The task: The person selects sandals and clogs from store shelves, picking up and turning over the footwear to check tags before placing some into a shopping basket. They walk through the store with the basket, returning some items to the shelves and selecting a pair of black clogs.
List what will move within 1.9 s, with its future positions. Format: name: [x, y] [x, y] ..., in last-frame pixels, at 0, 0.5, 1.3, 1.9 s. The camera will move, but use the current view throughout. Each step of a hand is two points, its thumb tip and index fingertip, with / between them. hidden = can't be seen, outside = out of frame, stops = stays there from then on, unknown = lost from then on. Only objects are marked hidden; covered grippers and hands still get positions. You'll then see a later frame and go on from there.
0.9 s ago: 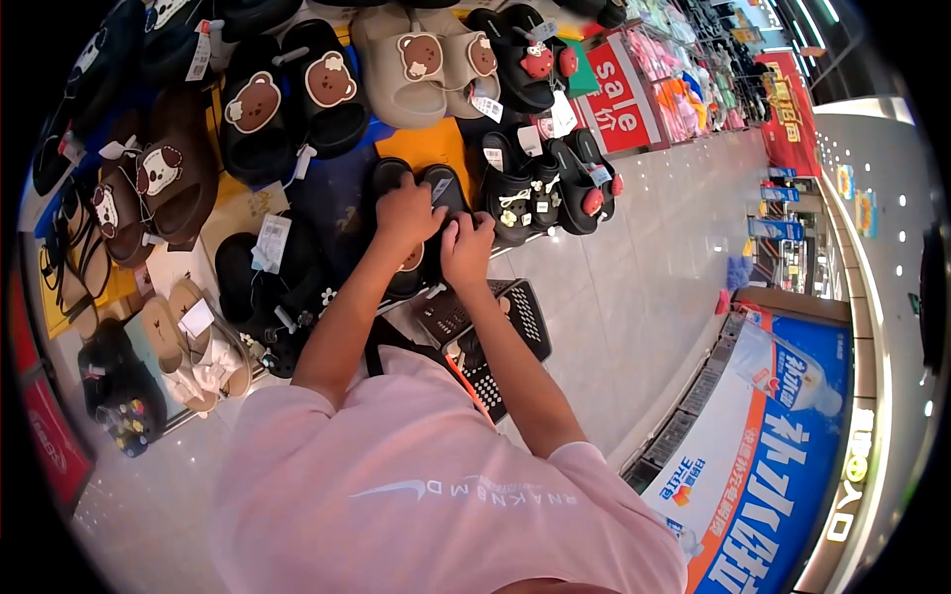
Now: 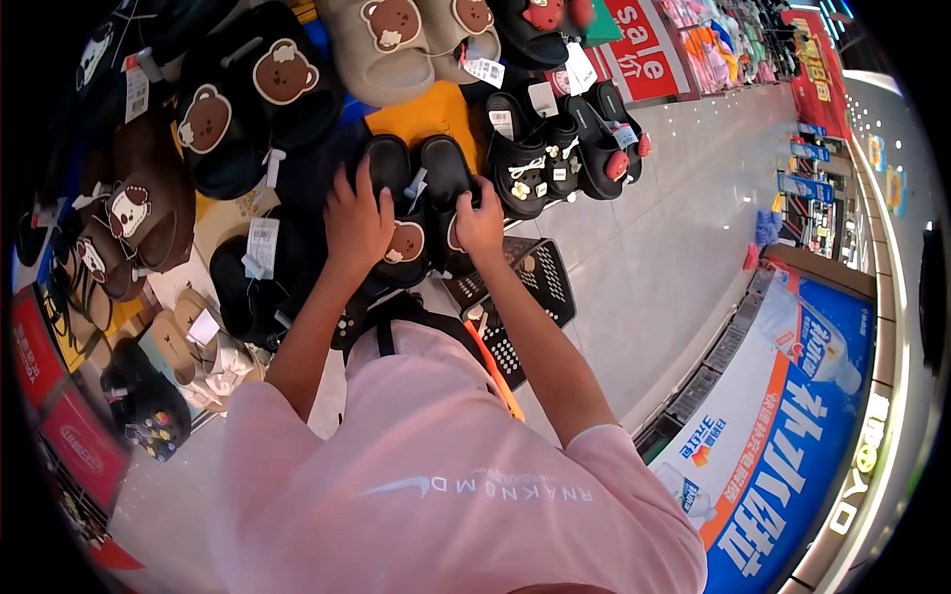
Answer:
pair of black slide sandals with brown bear decorations: [418, 209] [419, 198] [442, 252] [613, 376]
left hand: [385, 196]/[372, 165] [386, 190]/[370, 170] [421, 224]/[401, 200] [594, 397]/[641, 390]
right hand: [465, 193]/[477, 177] [467, 192]/[480, 181] [478, 250]/[478, 214] [596, 387]/[626, 359]

